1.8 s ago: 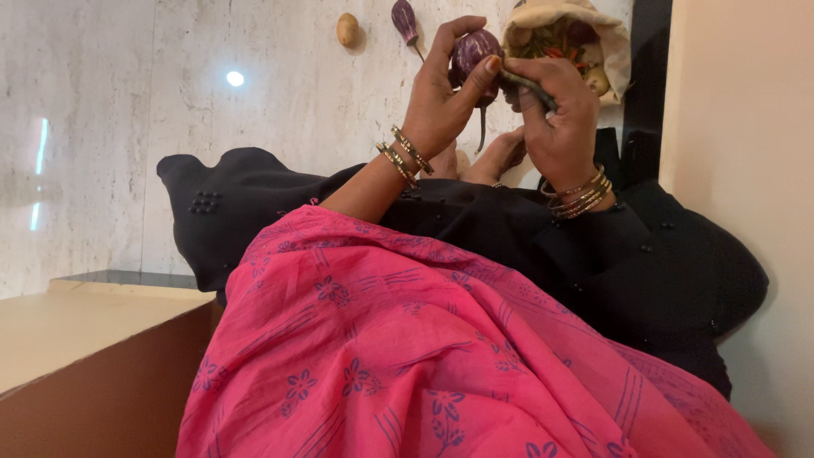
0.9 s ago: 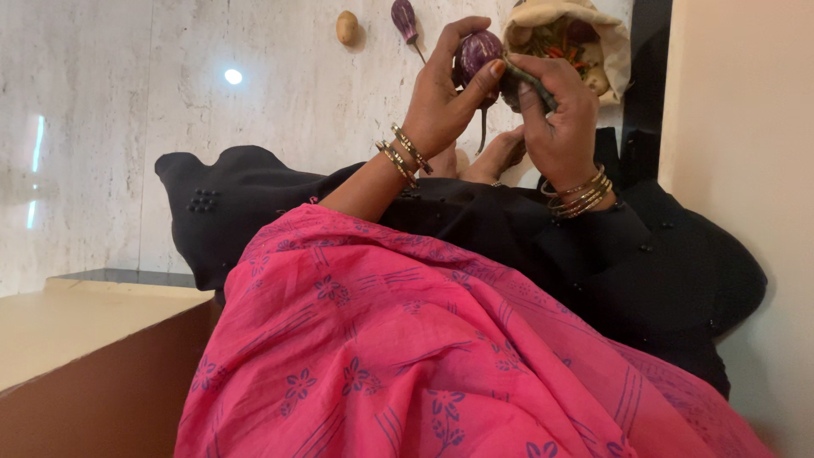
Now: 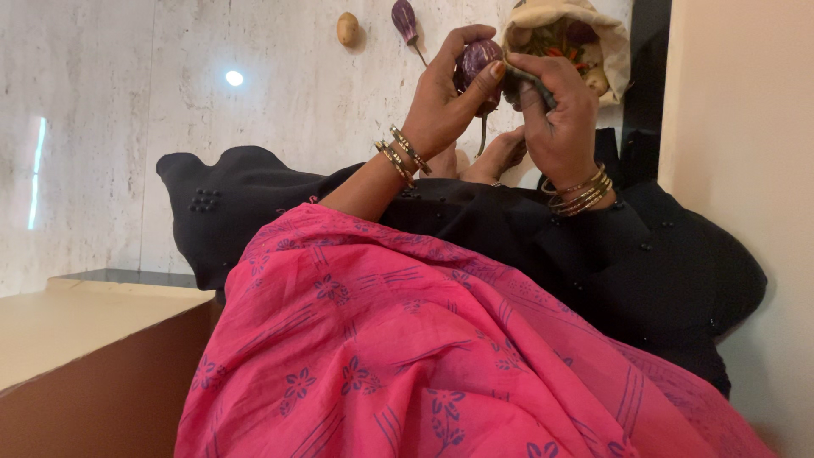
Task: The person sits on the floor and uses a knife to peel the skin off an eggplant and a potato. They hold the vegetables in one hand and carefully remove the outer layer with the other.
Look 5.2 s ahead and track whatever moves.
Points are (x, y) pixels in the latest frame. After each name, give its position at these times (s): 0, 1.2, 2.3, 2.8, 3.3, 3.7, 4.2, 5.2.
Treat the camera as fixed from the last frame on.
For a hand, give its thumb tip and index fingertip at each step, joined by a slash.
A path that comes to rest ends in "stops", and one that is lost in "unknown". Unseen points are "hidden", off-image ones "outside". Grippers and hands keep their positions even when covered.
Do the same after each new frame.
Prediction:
round purple striped eggplant: (482, 66) (471, 57) (475, 62) (473, 57) (480, 61) (475, 59) (479, 67) (477, 50)
dark green scrub pad: (524, 83) (518, 88) (519, 91) (519, 91) (524, 86) (519, 89) (515, 95) (516, 97)
left hand: (500, 69)/(491, 31) (488, 60)/(476, 24) (492, 58)/(482, 27) (494, 57)/(480, 19) (503, 70)/(478, 24) (490, 60)/(484, 19) (474, 48)/(494, 24) (498, 67)/(484, 14)
right hand: (524, 77)/(514, 59) (516, 84)/(508, 65) (516, 88)/(507, 69) (516, 87)/(507, 70) (518, 82)/(514, 62) (516, 83)/(511, 68) (510, 92)/(508, 71) (511, 94)/(509, 77)

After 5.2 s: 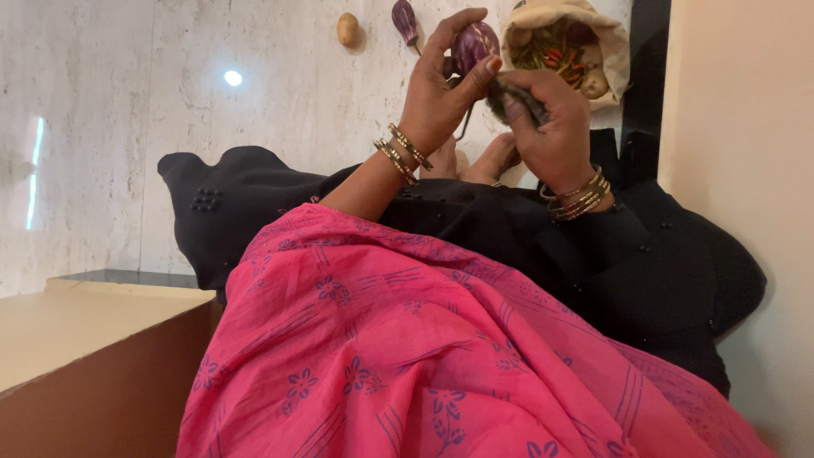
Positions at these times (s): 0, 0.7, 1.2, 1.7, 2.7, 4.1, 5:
round purple striped eggplant: (476, 51) (479, 58) (491, 65) (490, 72) (484, 62) (471, 67) (496, 80)
dark green scrub pad: (515, 98) (526, 90) (535, 78) (539, 77) (526, 83) (515, 91) (539, 75)
left hand: (497, 67)/(483, 15) (508, 83)/(484, 21) (513, 97)/(499, 26) (511, 94)/(503, 30) (502, 79)/(475, 28) (485, 57)/(479, 29) (512, 101)/(503, 42)
right hand: (510, 95)/(508, 78) (508, 91)/(512, 68) (529, 78)/(523, 55) (536, 72)/(527, 51) (521, 83)/(511, 60) (513, 92)/(504, 73) (535, 75)/(527, 55)

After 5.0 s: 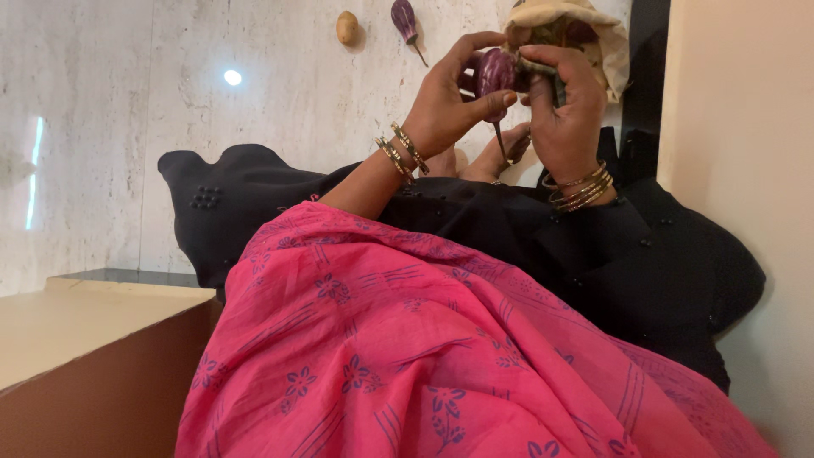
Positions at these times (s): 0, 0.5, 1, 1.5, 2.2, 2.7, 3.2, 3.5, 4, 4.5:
round purple striped eggplant: (495, 78) (484, 63) (485, 78) (476, 71) (485, 82) (477, 68) (477, 72) (496, 82) (486, 71) (497, 88)
dark green scrub pad: (538, 73) (526, 87) (528, 80) (521, 88) (527, 83) (521, 91) (524, 85) (539, 76) (531, 84) (536, 78)
left hand: (511, 99)/(502, 39) (499, 80)/(487, 25) (499, 81)/(501, 38) (491, 59)/(487, 29) (493, 80)/(497, 49) (500, 78)/(494, 38) (507, 86)/(484, 39) (512, 103)/(509, 50) (507, 85)/(492, 35) (517, 113)/(510, 59)
right hand: (534, 73)/(526, 53) (523, 83)/(512, 65) (522, 80)/(514, 58) (520, 86)/(510, 70) (524, 81)/(512, 65) (514, 86)/(505, 70) (521, 86)/(511, 64) (534, 75)/(524, 56) (525, 82)/(516, 58) (532, 79)/(522, 57)

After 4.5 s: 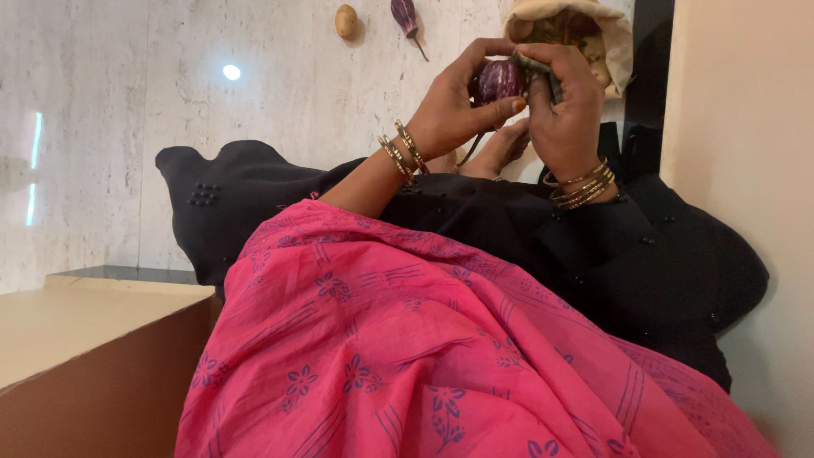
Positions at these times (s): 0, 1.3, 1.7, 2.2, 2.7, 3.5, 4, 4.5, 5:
round purple striped eggplant: (499, 81) (479, 60) (500, 84) (480, 57) (492, 70) (486, 64) (493, 71) (478, 62) (473, 50)
dark green scrub pad: (538, 71) (526, 82) (542, 71) (529, 83) (535, 78) (532, 82) (538, 72) (531, 79) (521, 85)
left hand: (518, 107)/(512, 52) (503, 74)/(490, 25) (517, 103)/(508, 39) (501, 72)/(488, 21) (516, 97)/(490, 22) (510, 85)/(492, 29) (502, 74)/(508, 33) (499, 70)/(487, 17) (500, 71)/(485, 15)
right hand: (534, 72)/(524, 50) (521, 81)/(513, 60) (536, 70)/(528, 52) (526, 80)/(517, 60) (530, 80)/(524, 54) (528, 81)/(514, 59) (535, 72)/(529, 45) (526, 78)/(517, 55) (518, 84)/(509, 64)

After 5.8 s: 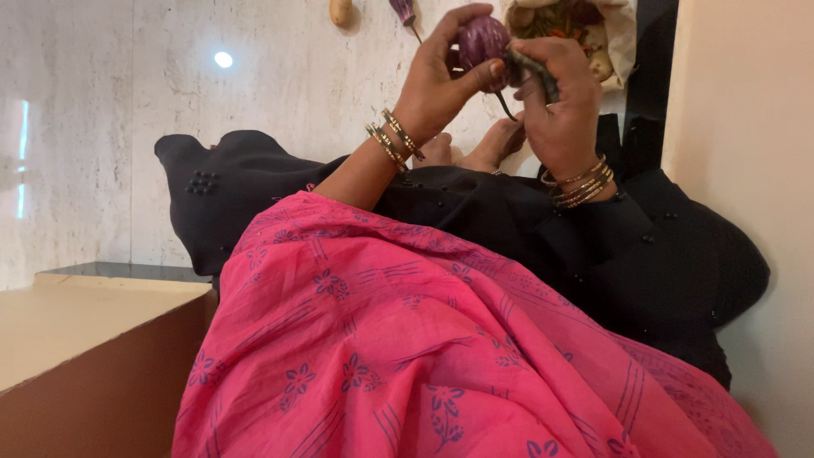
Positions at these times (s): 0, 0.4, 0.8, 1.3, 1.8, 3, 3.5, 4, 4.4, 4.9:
round purple striped eggplant: (485, 46) (489, 55) (492, 64) (473, 41) (407, 17) outside outside outside stops
dark green scrub pad: (530, 70) (535, 67) (540, 68) (521, 72) (455, 36) hidden hidden hidden hidden hidden
left hand: (503, 70)/(492, 10) (506, 70)/(500, 17) (512, 87)/(502, 16) (492, 54)/(480, 3) (429, 21)/outside outside outside outside outside outside
right hand: (527, 73)/(519, 46) (528, 72)/(522, 43) (532, 69)/(526, 46) (518, 72)/(511, 51) (439, 45)/(436, 6) outside outside outside (588, 53)/(628, 31) (595, 30)/(619, 33)

